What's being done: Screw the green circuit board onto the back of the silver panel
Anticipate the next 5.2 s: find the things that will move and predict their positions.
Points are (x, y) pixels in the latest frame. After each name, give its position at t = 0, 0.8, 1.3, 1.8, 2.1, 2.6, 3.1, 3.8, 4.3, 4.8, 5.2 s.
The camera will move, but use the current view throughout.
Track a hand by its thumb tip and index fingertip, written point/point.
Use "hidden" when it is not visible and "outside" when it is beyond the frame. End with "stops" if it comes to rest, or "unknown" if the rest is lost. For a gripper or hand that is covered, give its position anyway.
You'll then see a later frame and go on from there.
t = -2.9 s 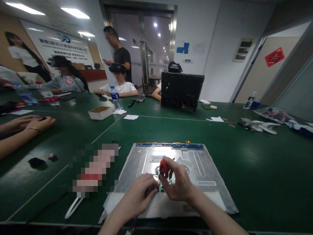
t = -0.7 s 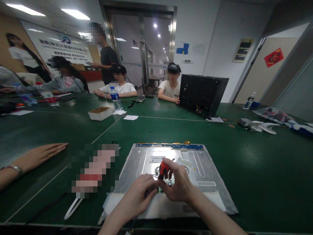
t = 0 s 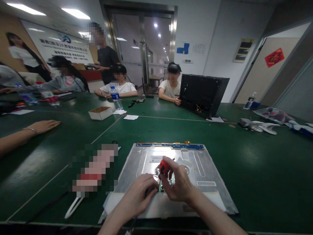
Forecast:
right hand: (163, 178)/(163, 160) (160, 178)/(162, 162) (162, 178)/(162, 162) (159, 179)/(157, 165) (162, 180)/(162, 161) (160, 173)/(157, 163) (156, 179)/(158, 173) (155, 175)/(160, 167) (156, 175)/(160, 167) (156, 174)/(160, 167) (155, 178)/(159, 168)

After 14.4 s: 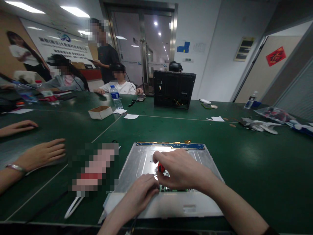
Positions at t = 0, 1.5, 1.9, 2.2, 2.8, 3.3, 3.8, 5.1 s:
orange-handled screwdriver: (161, 168) (159, 169) (161, 169) (161, 169) (160, 169) (160, 169) (160, 169) (177, 151)
right hand: (161, 173)/(157, 166) (159, 173)/(156, 168) (155, 174)/(159, 167) (156, 174)/(160, 168) (161, 172)/(158, 168) (160, 172)/(158, 167) (156, 173)/(158, 167) (172, 156)/(175, 150)

